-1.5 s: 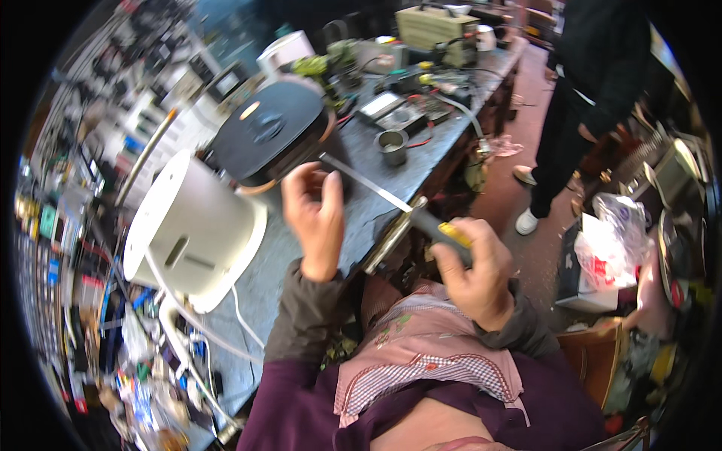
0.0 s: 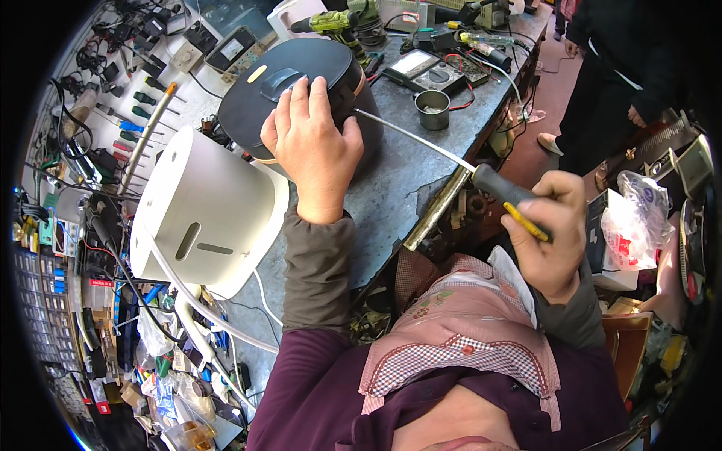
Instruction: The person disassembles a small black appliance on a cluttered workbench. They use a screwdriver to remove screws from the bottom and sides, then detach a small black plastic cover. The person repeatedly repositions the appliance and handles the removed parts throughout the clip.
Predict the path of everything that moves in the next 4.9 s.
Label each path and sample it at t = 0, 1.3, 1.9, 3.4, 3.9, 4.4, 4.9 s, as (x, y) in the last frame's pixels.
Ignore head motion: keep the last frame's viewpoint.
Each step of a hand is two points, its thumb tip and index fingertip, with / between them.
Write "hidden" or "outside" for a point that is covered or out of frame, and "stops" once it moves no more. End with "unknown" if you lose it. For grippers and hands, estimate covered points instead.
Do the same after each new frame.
screwdriver with black and yellow handle: (474, 171) (479, 165) (475, 165) (493, 167) (466, 169) (396, 145) hidden
left hand: (346, 117)/(321, 78) (338, 116)/(315, 79) (345, 117)/(317, 79) (350, 111)/(348, 108) (353, 106)/(344, 107) (253, 110)/(251, 116) (307, 158)/(308, 152)
right hand: (508, 214)/(529, 190) (514, 213)/(544, 156) (532, 215)/(546, 164) (530, 213)/(556, 193) (486, 202)/(501, 188) (398, 165)/(399, 152) (347, 154)/(346, 142)

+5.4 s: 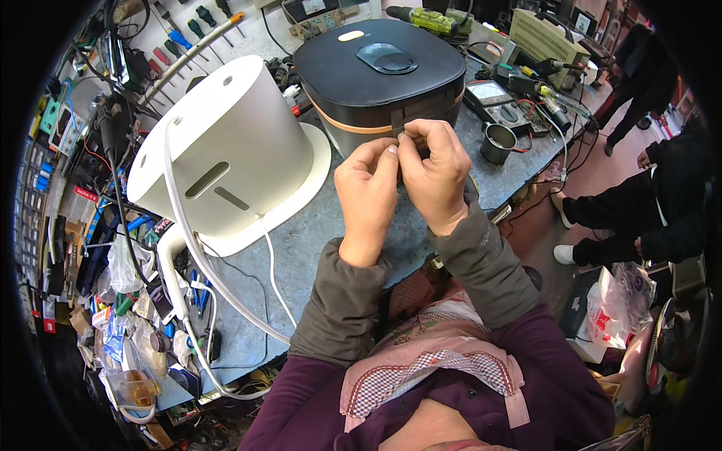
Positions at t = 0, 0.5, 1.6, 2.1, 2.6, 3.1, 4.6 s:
left hand: (391, 146)/(396, 142) (394, 145)/(400, 144) (381, 144)/(378, 129) (396, 159)/(388, 137) (396, 159)/(387, 134) (363, 132)/(310, 106) (394, 137)/(310, 98)
right hand: (406, 137)/(410, 128) (415, 140)/(417, 133) (493, 110)/(494, 112) (443, 123)/(456, 102) (434, 117)/(456, 93) (411, 132)/(454, 87) (454, 118)/(468, 90)

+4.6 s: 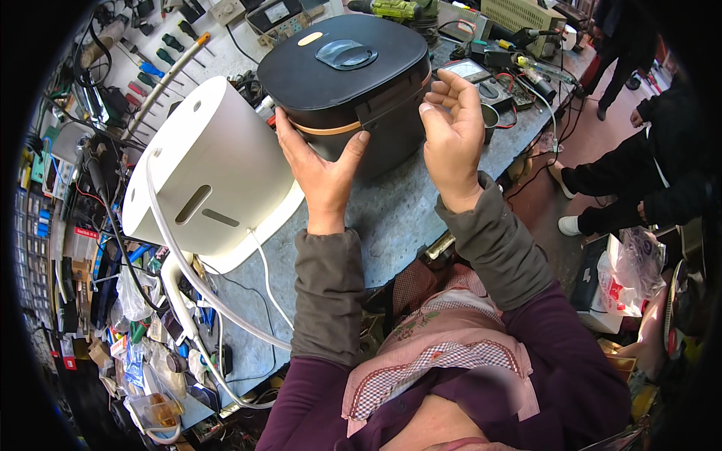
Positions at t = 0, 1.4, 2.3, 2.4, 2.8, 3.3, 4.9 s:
black rice cooker with copper trim: (350, 90) (349, 85) (359, 85) (361, 86) (362, 87) (359, 92) (371, 95)
left hand: (366, 134)/(279, 108) (363, 134)/(279, 107) (370, 140)/(288, 109) (370, 140)/(289, 108) (370, 139)/(290, 106) (392, 141)/(288, 107) (416, 144)/(413, 144)
right hand: (425, 104)/(436, 73) (417, 95)/(427, 87) (420, 97)/(433, 99) (422, 97)/(435, 99) (425, 99)/(436, 100) (428, 97)/(438, 99) (471, 83)/(459, 82)

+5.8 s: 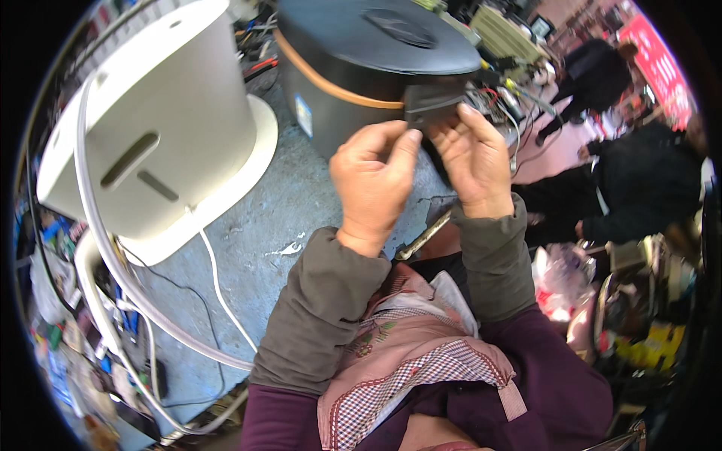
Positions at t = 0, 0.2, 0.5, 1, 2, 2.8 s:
black rice cooker with copper trim: (372, 73) (377, 68) (371, 63) (367, 53) (366, 16) (369, 17)
left hand: (412, 134)/(408, 127) (397, 134)/(391, 120) (379, 130)/(369, 124) (347, 45)/(331, 42) outside outside
right hand: (464, 104)/(453, 96) (430, 125)/(434, 113) (393, 124)/(423, 100) (392, 97)/(419, 71) (379, 75)/(413, 61) (397, 73)/(415, 63)

